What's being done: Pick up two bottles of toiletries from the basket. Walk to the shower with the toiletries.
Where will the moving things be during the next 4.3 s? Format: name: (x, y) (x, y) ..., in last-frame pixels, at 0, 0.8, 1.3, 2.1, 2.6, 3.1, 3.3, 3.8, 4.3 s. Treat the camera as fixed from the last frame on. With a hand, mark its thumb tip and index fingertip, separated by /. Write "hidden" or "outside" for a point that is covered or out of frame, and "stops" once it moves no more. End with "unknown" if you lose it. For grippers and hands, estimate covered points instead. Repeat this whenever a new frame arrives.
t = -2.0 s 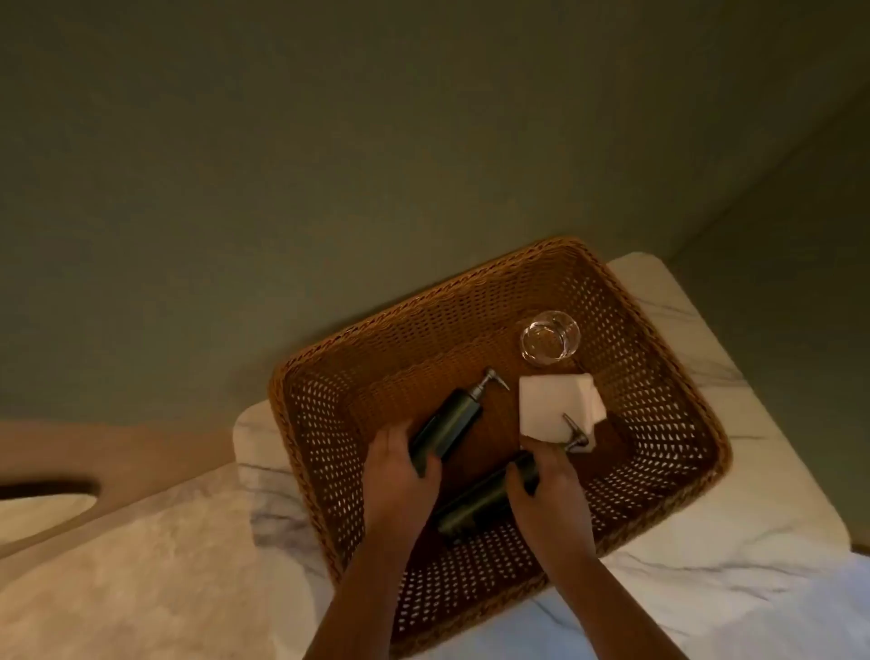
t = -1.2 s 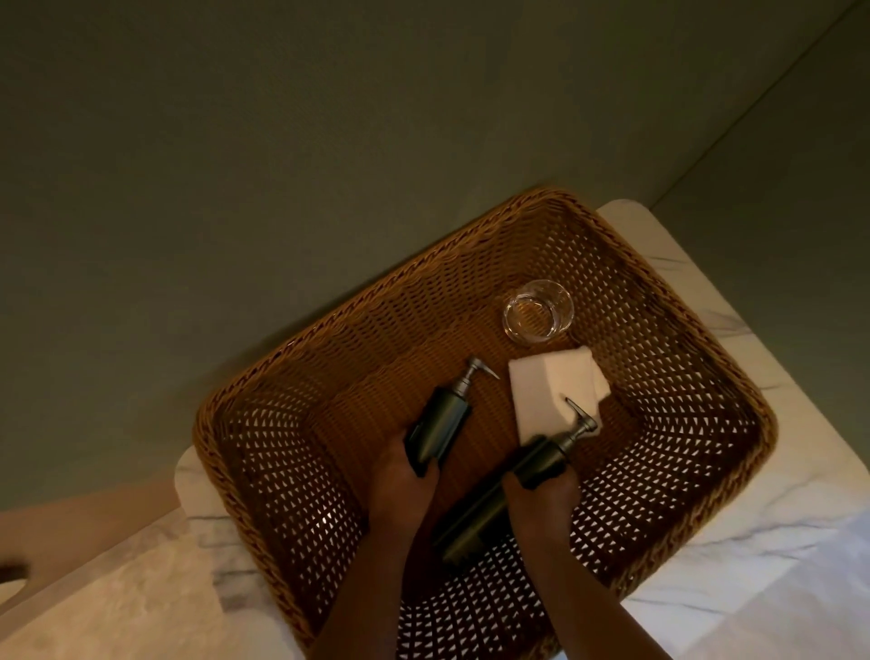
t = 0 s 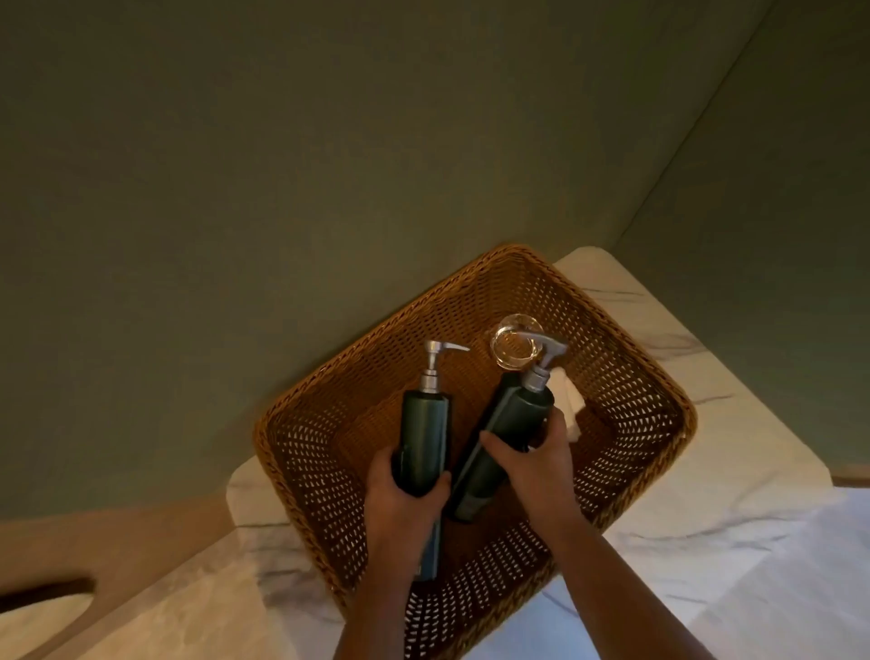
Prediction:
green body cleanser pump bottle: (424, 469) outside hidden hidden hidden hidden hidden hidden hidden
green shampoo pump bottle: (500, 444) outside hidden hidden hidden hidden hidden hidden hidden
left hand: (450, 476)/(407, 442) outside unknown
right hand: (482, 436)/(524, 399) outside unknown

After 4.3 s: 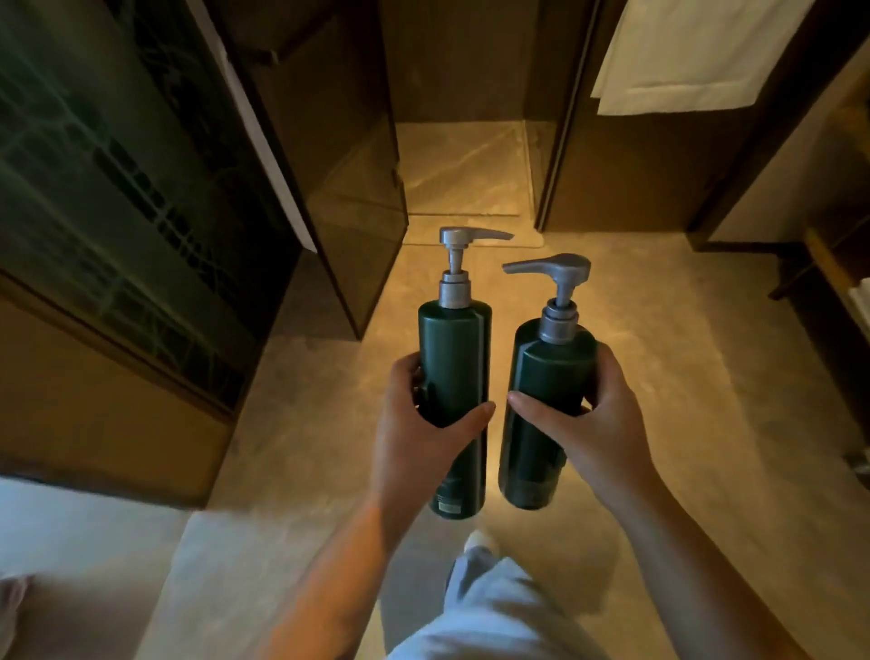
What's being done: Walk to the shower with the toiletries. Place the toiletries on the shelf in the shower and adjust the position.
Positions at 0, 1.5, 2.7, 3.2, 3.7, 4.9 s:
green body cleanser pump bottle: (455, 395) (479, 6) outside outside outside outside
green shampoo pump bottle: (544, 404) (517, 5) outside outside outside outside
left hand: (490, 413)/(436, 352) (493, 20)/outside outside outside outside outside
right hand: (507, 402)/(548, 346) (505, 4)/outside outside outside outside outside

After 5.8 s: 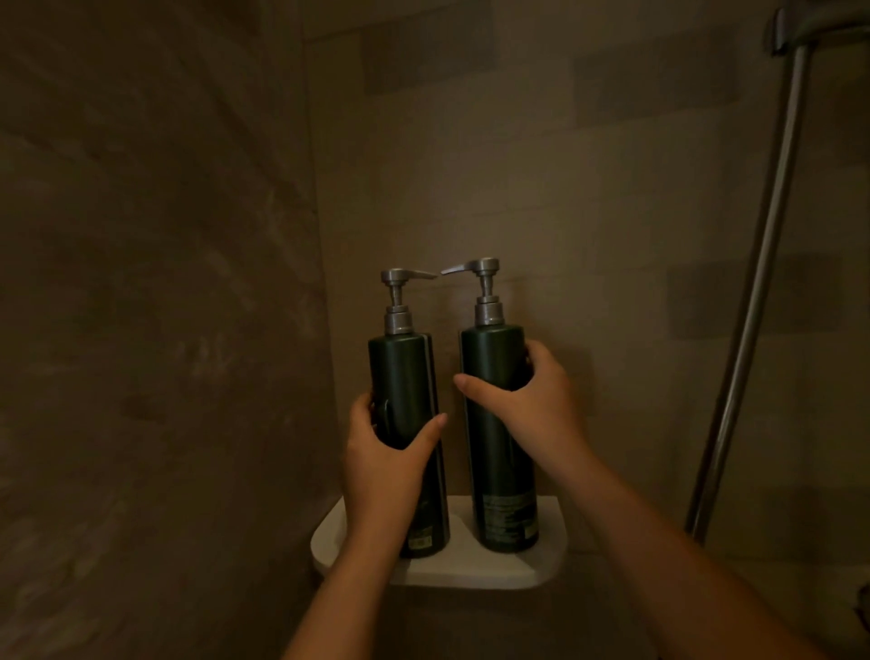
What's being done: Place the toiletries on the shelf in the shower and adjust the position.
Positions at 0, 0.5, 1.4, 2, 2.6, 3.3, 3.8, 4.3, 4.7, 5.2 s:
left hand: (444, 416)/(387, 376) (445, 413)/(384, 378) (444, 453)/(371, 406) (486, 465)/(442, 410) (506, 451)/(473, 397) (506, 456)/(475, 389) (498, 456)/(474, 386) (503, 467)/(470, 388) (505, 473)/(468, 400) (506, 476)/(475, 399)
right hand: (454, 376)/(492, 343) (449, 372)/(499, 352) (470, 438)/(518, 398) (532, 438)/(523, 422) (520, 444)/(528, 397) (499, 450)/(515, 395) (499, 448)/(517, 395) (492, 449)/(517, 386) (498, 459)/(516, 398) (498, 461)/(523, 395)

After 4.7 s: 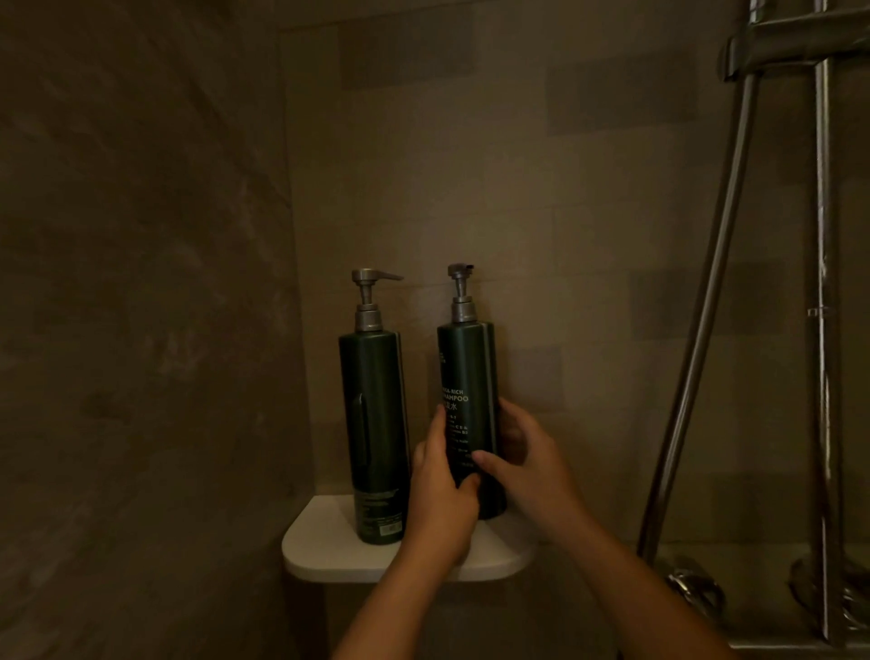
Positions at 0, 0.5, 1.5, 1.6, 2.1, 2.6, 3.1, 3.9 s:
green body cleanser pump bottle: (375, 425) (375, 425) (376, 425) (371, 426) (361, 424) (378, 421) (396, 415) (399, 415)
left hand: (479, 468)/(443, 397) (480, 472)/(450, 397) (404, 482)/(392, 432) (397, 481)/(378, 429) (374, 490)/(350, 437) (390, 480)/(356, 425) (407, 463)/(379, 410) (415, 469)/(380, 411)
right hand: (473, 454)/(490, 395) (473, 456)/(497, 392) (433, 454)/(444, 405) (416, 457)/(432, 405) (374, 464)/(391, 407) (390, 464)/(396, 401) (406, 463)/(415, 401) (408, 463)/(420, 394)

